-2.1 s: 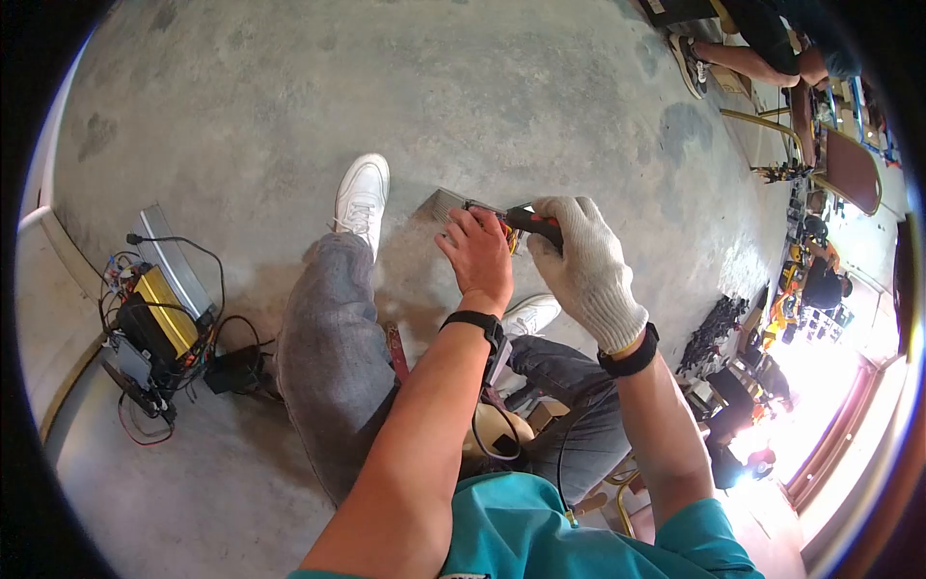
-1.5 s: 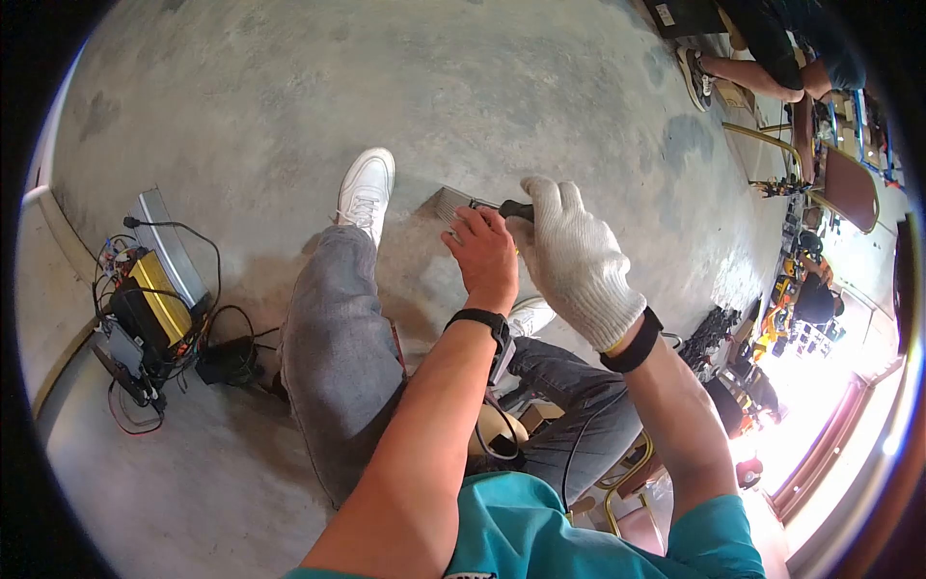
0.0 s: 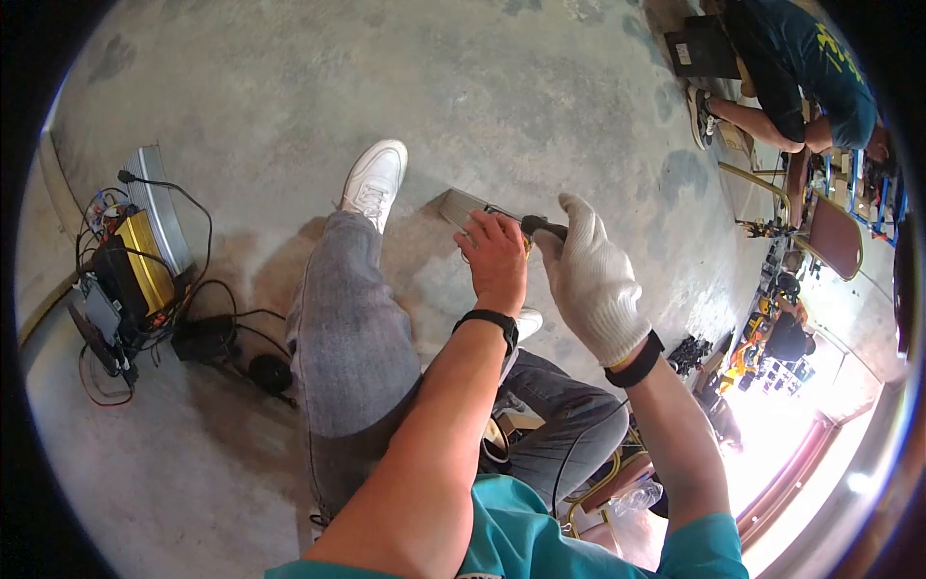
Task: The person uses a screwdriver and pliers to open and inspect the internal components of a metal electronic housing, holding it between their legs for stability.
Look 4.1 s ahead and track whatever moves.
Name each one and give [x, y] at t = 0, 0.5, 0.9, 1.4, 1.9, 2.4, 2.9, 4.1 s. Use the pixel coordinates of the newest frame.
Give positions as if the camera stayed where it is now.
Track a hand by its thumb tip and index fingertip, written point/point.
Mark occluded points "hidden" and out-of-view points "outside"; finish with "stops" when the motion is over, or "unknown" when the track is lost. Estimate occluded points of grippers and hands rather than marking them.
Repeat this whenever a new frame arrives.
right hand: [542, 248]/[562, 202] [540, 254]/[550, 207] [549, 250]/[557, 205] [554, 241]/[572, 204] [543, 242]/[557, 198] [546, 241]/[562, 201] [540, 235]/[561, 195] [536, 243]/[542, 207]

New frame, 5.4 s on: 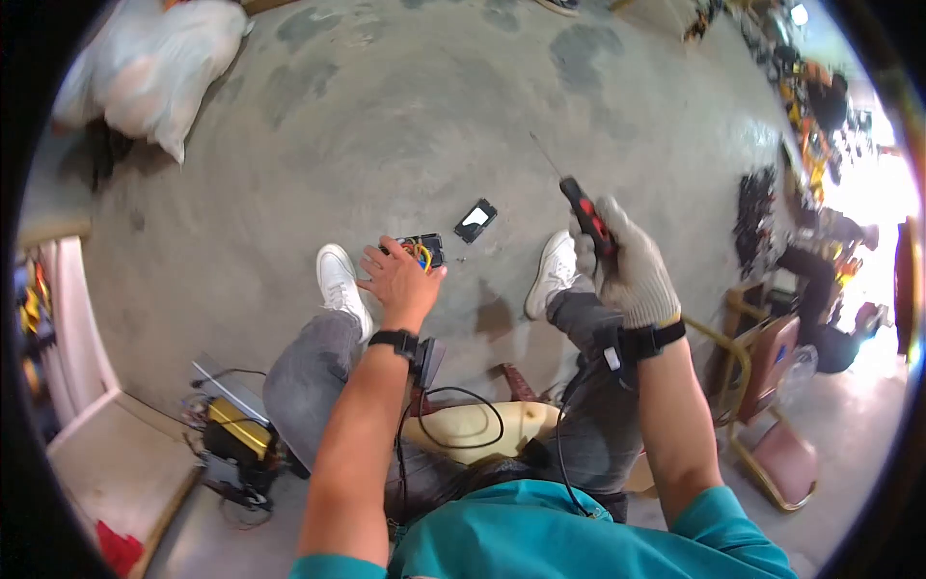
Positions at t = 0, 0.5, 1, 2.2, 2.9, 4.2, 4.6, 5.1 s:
red and black screwdriver: [579, 203] [709, 182] [674, 181] [648, 160] [603, 159] [508, 280] [494, 274] [493, 274]
finned metal electronics housing with colored wires: [420, 250] [448, 254] [448, 254] [436, 262] [434, 257] [441, 269] stops
left hand: [438, 275]/[380, 248] [415, 280]/[411, 237] [403, 274]/[410, 240] [407, 274]/[407, 272] [407, 259]/[393, 244] [442, 295]/[442, 271] [443, 299]/[441, 265] [444, 297]/[441, 264]
right hand: [608, 199]/[584, 214] [732, 195]/[704, 178] [687, 195]/[668, 182] [662, 189]/[648, 181] [624, 184]/[604, 182] [508, 283]/[516, 288] [493, 278]/[501, 281] [492, 278]/[501, 282]

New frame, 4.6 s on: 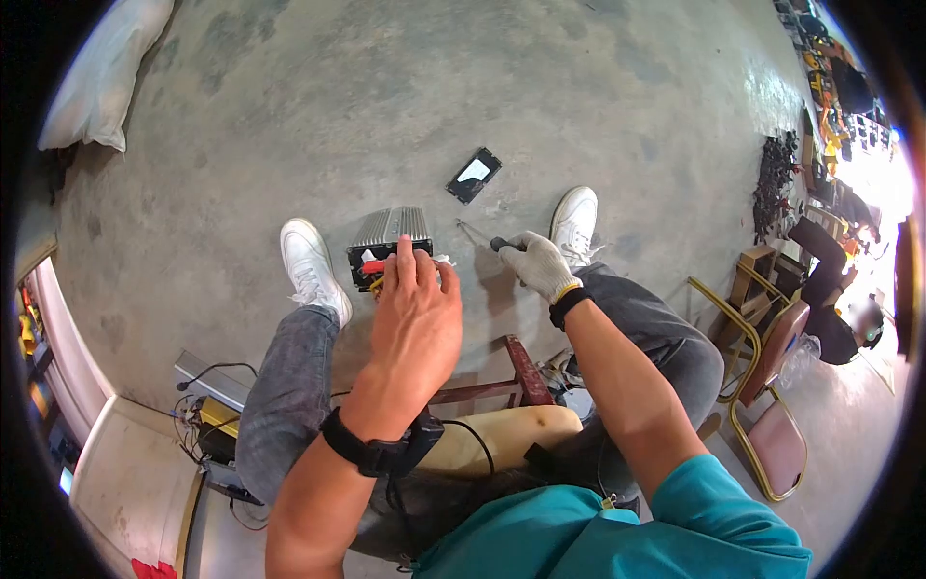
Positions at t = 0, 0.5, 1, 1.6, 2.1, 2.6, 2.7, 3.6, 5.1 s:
red and black screwdriver: [499, 245] [499, 244] [523, 246] [590, 292] [607, 314] [618, 324] [620, 325] [611, 291] [408, 272]
small screw: hidden hidden [475, 221] [464, 233] [472, 249] [475, 251] [477, 251] [456, 223] hidden
left hand: [441, 309]/[436, 263] [442, 307]/[436, 261] [441, 296]/[432, 258] [447, 240]/[456, 222] [461, 239]/[483, 238] [462, 245]/[480, 244] [466, 246]/[485, 245] [441, 227]/[454, 219] [403, 299]/[380, 263]
right hand: [500, 252]/[507, 251] [499, 251]/[508, 252] [526, 252]/[532, 255] [617, 317]/[600, 303] [632, 342]/[611, 315] [641, 357]/[619, 326] [643, 357]/[623, 326] [672, 327]/[669, 282] [439, 300]/[412, 264]

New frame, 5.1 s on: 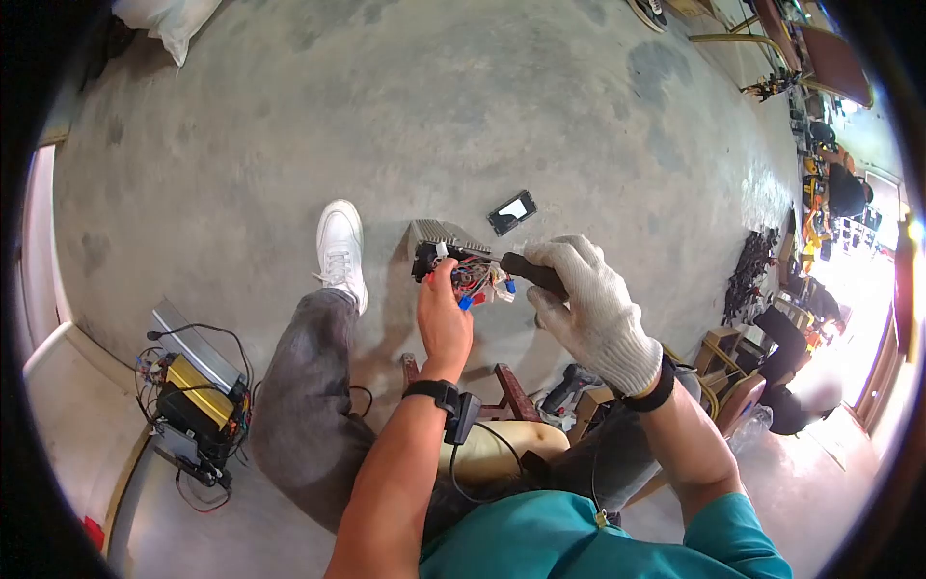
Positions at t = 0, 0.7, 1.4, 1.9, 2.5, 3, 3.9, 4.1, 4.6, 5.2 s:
red and black screwdriver: [521, 266] [504, 268] [467, 274] [467, 270] [472, 273] [474, 266] [483, 264] [473, 270] stops
right hand: [537, 294]/[531, 260] [527, 294]/[512, 262] [492, 304]/[487, 266] [496, 319]/[484, 288] [485, 302]/[501, 255] [508, 320]/[476, 275] [514, 307]/[501, 259] [506, 311]/[495, 271] [515, 314]/[495, 268] [505, 306]/[496, 276]

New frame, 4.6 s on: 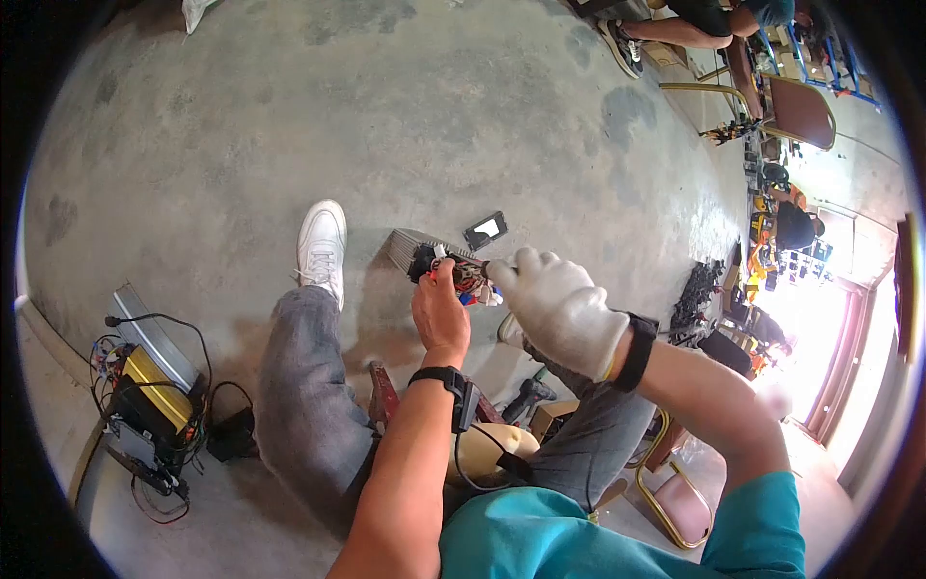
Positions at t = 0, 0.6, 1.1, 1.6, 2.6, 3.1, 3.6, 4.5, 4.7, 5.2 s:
red and black screwdriver: [485, 268] [479, 268] [479, 262] [476, 261] [481, 263] [484, 262] [524, 258] [610, 287] [604, 265] [613, 262]
finned metal electronics housing with colored wires: [427, 255] [427, 255] [428, 255] [429, 256] [431, 255] [433, 255] [443, 259] [459, 266] stops
left hand: [445, 292]/[443, 262] [445, 288]/[445, 260] [448, 287]/[446, 260] [450, 287]/[446, 259] [448, 289]/[447, 262] [447, 290]/[445, 262] [446, 291]/[444, 258] [530, 275]/[538, 274] [517, 231]/[520, 231] [511, 233]/[508, 230]
right hand: [519, 309]/[505, 267] [509, 302]/[502, 276] [506, 309]/[496, 276] [508, 308]/[501, 274] [506, 309]/[492, 273] [518, 307]/[502, 272] [539, 273]/[531, 254] [621, 299]/[613, 293] [618, 281]/[612, 264] [625, 281]/[616, 267]

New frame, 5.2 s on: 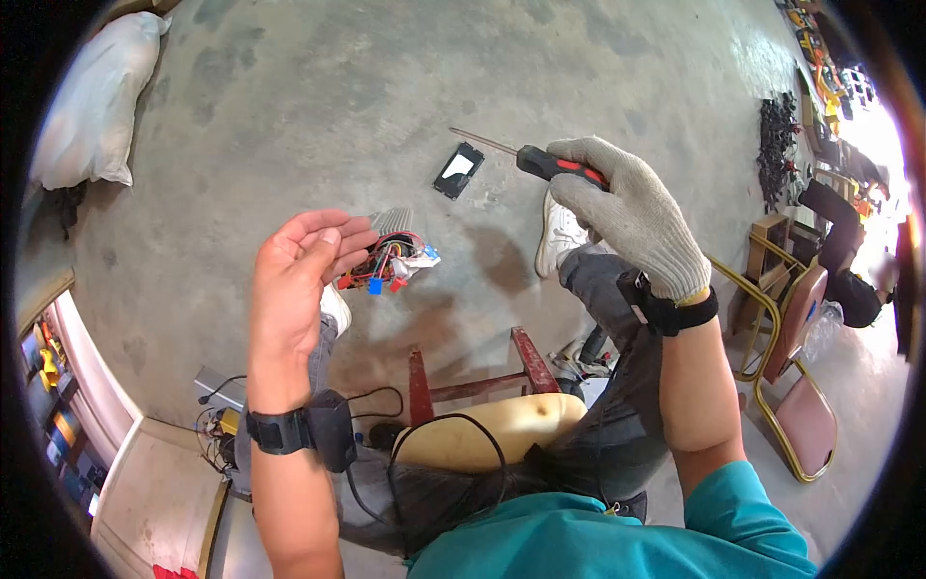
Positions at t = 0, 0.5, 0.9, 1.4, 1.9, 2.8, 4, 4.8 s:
red and black screwdriver: [538, 162] [543, 167] [546, 165] [642, 145] [657, 150] [660, 148] [623, 144] [543, 167]
finned metal electronics housing with colored wires: [388, 242] [388, 242] [388, 242] [388, 242] [388, 242] [388, 248] [424, 172] [399, 213]
left hand: [331, 225]/[343, 214] [370, 213]/[373, 225] [380, 229]/[381, 231] [490, 277]/[482, 280] [452, 220]/[450, 221] [398, 233]/[389, 211] [379, 205]/[328, 176] [381, 237]/[343, 223]
right hand: [565, 187]/[559, 164] [574, 190]/[564, 169] [576, 192]/[566, 168] [668, 179]/[648, 153] [671, 190]/[666, 149] [676, 193]/[671, 154] [641, 178]/[632, 149] [565, 193]/[564, 165]

